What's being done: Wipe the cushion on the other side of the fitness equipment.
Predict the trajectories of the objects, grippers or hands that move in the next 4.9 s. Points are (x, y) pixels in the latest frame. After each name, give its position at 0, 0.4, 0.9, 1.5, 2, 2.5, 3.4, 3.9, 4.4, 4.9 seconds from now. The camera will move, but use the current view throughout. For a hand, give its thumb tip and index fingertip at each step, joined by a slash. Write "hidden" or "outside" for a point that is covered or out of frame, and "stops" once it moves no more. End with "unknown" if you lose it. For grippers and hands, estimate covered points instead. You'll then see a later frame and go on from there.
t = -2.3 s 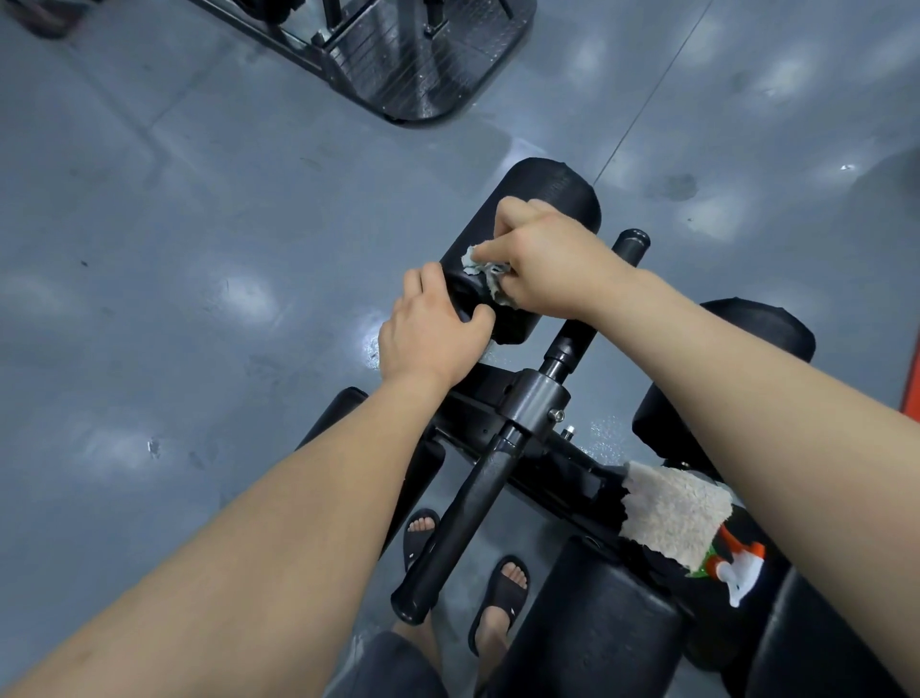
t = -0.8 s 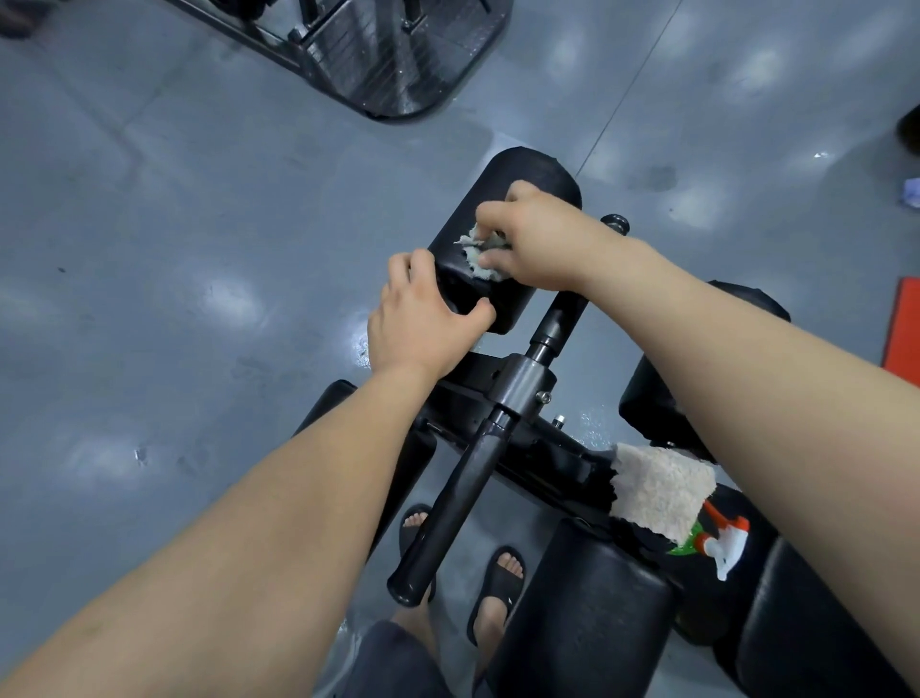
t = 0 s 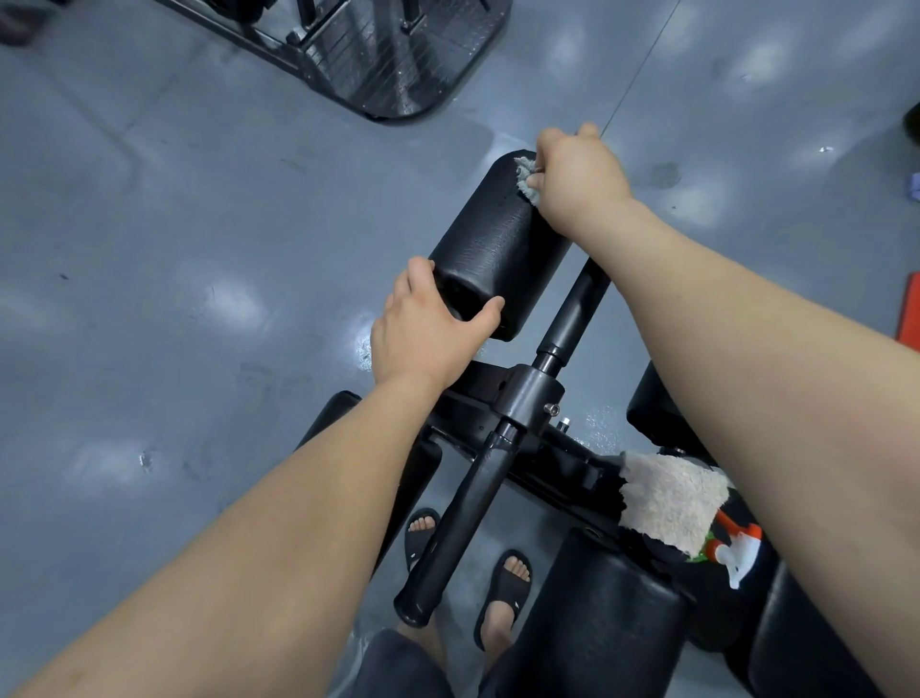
light green cloth: (526, 180) (545, 158) (542, 146) (548, 159) (529, 184) (513, 216) (501, 222) (486, 229) (480, 265) (509, 199)
right hand: (544, 173)/(547, 163) (560, 156)/(555, 155) (562, 153)/(554, 161) (558, 152)/(555, 144) (550, 201)/(545, 196) (526, 240)/(551, 244) (510, 218)/(523, 220) (497, 235)/(499, 230) (499, 268)/(479, 267) (535, 207)/(533, 199)

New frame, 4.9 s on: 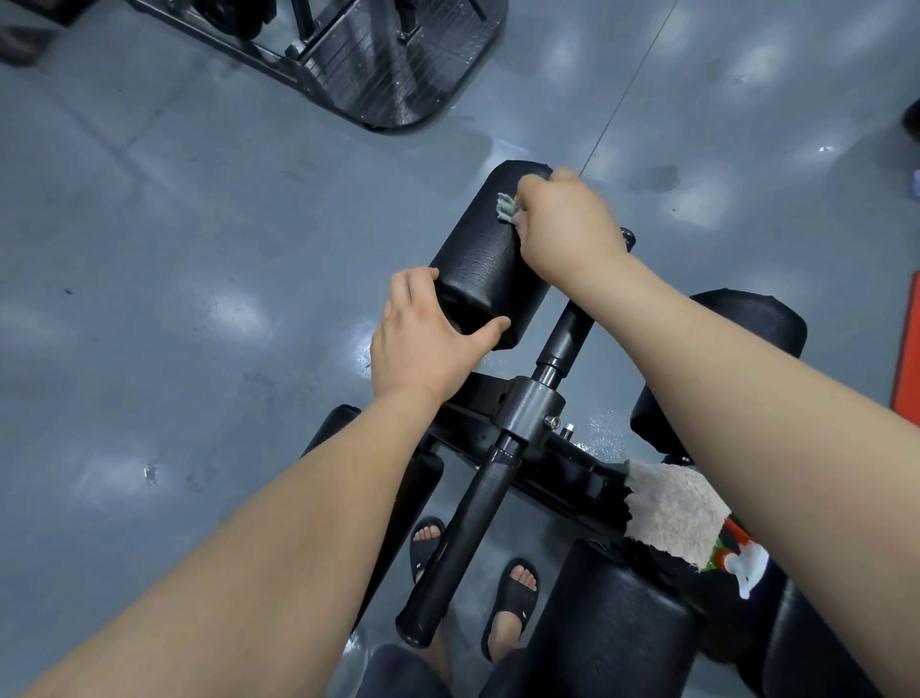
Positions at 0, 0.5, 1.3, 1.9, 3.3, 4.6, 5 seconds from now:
light green cloth: (506, 209) (548, 161) (526, 236) (527, 203) (498, 261) (473, 253) (510, 230)
left hand: (506, 317)/(437, 275) (505, 314)/(436, 275) (492, 304)/(423, 267) (488, 304)/(438, 275) (459, 294)/(427, 270) (426, 305)/(429, 282) (467, 292)/(428, 274)
right hand: (533, 216)/(530, 209) (562, 159)/(553, 165) (535, 244)/(548, 239) (533, 211)/(537, 202) (509, 266)/(498, 254) (474, 249)/(485, 235) (524, 229)/(532, 213)

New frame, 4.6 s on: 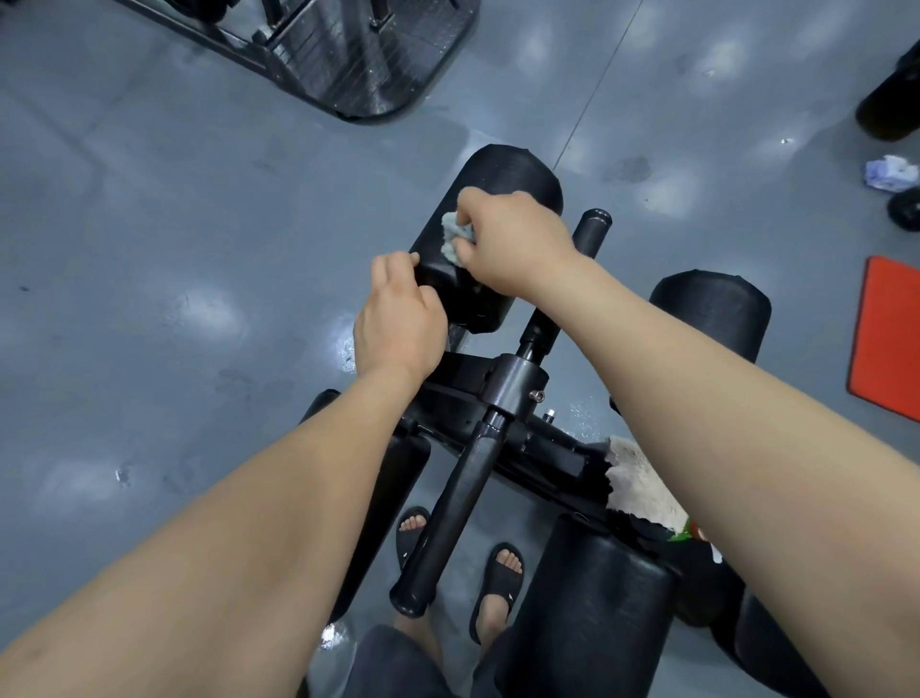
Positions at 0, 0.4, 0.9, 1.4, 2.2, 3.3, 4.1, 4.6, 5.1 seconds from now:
light green cloth: (456, 236) (492, 214) (518, 171) (517, 160) (472, 248) (513, 166) (504, 178) (515, 159) (502, 174)
left hand: (410, 289)/(412, 266) (451, 275)/(411, 258) (463, 282)/(423, 260) (472, 290)/(429, 260) (450, 275)/(413, 252) (465, 288)/(429, 257) stops
right hand: (457, 232)/(467, 219) (505, 212)/(512, 197) (539, 175)/(536, 151) (536, 168)/(523, 156) (487, 244)/(482, 245) (531, 176)/(515, 170) (513, 180)/(516, 170) (517, 180)/(516, 159) (515, 175)/(525, 176)

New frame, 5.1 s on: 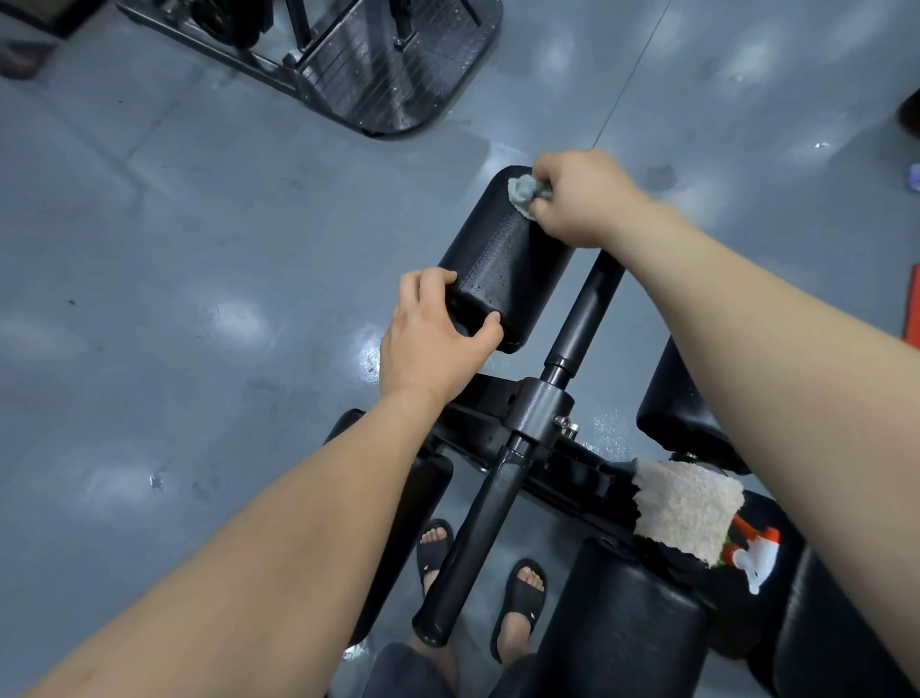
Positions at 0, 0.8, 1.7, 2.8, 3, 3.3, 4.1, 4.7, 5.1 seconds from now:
light green cloth: (525, 194) (498, 262) (496, 258) (542, 211) (519, 235) (471, 271) (498, 229) (493, 289) (479, 303)
left hand: (494, 312)/(456, 278) (443, 311)/(434, 278) (437, 310)/(436, 282) (440, 315)/(449, 293) (439, 317)/(450, 291) (428, 315)/(425, 274) (426, 320)/(440, 288) (420, 322)/(433, 284) (466, 343)/(461, 285)
right hand: (538, 195)/(548, 196) (515, 265)/(522, 262) (496, 239)/(497, 218) (558, 191)/(554, 178) (532, 219)/(528, 210) (481, 265)/(484, 265) (505, 203)/(504, 215) (498, 272)/(502, 279) (520, 264)/(524, 283)

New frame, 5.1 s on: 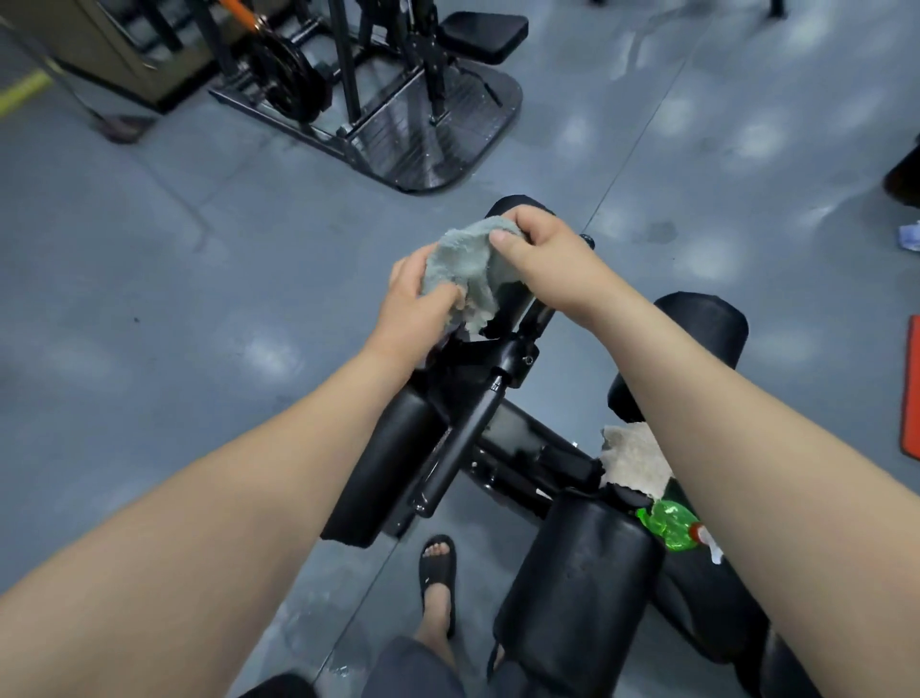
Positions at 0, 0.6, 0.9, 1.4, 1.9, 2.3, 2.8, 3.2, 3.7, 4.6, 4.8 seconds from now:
light green cloth: (469, 268) (439, 332) (448, 367) (473, 435) (491, 448) (490, 453) (456, 447) stops
beige cloth: (634, 459) (634, 459) (634, 459) (634, 459) (638, 461) (630, 457) (571, 372) (541, 313) (561, 240) (518, 221) (496, 243)
black roller cushion: (513, 210) (513, 210) (513, 210) (513, 210) (513, 210) (513, 210) (513, 210) (513, 210) (493, 256) (483, 254) (482, 255)
left hand: (458, 290)/(457, 255) (388, 301)/(393, 314) (413, 329)/(404, 329) (432, 396)/(425, 384) (503, 411)/(476, 407) (514, 398)/(478, 401) (549, 349)/(565, 337) (479, 282)/(484, 282) (458, 279)/(449, 274) stops
right hand: (493, 233)/(498, 249) (502, 304)/(528, 315) (508, 379)/(542, 370) (545, 437)/(540, 427) (646, 451)/(678, 472) (665, 452)/(662, 449) (585, 359)/(592, 338) (546, 283)/(545, 296) (564, 216)/(557, 223) (540, 230)/(535, 227) (513, 248)/(510, 246)

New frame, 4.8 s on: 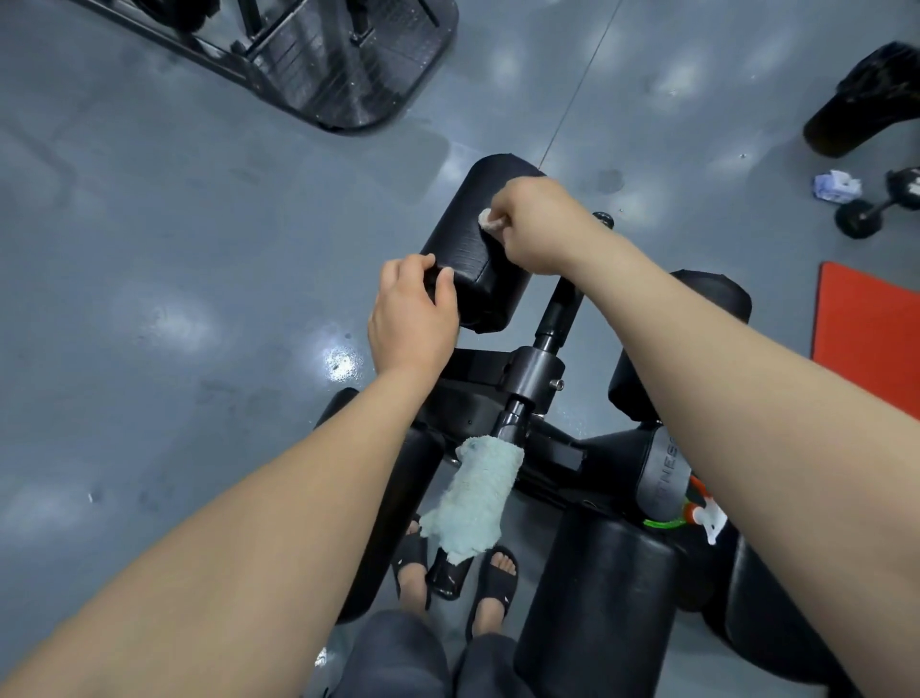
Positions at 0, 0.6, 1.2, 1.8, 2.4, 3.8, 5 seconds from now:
beige cloth: (490, 222) (481, 300) (517, 196) (504, 156) (514, 192) (541, 151) (541, 201)
left hand: (443, 269)/(431, 265) (419, 274)/(419, 260) (442, 268)/(430, 264) (441, 268)/(416, 260) (447, 276)/(429, 263) (461, 280)/(447, 267) (420, 298)/(423, 257)
right hand: (516, 231)/(518, 232) (478, 289)/(486, 279) (534, 177)/(531, 166) (495, 156)/(502, 161) (512, 186)/(522, 201) (562, 160)/(554, 160) (548, 204)/(551, 196)

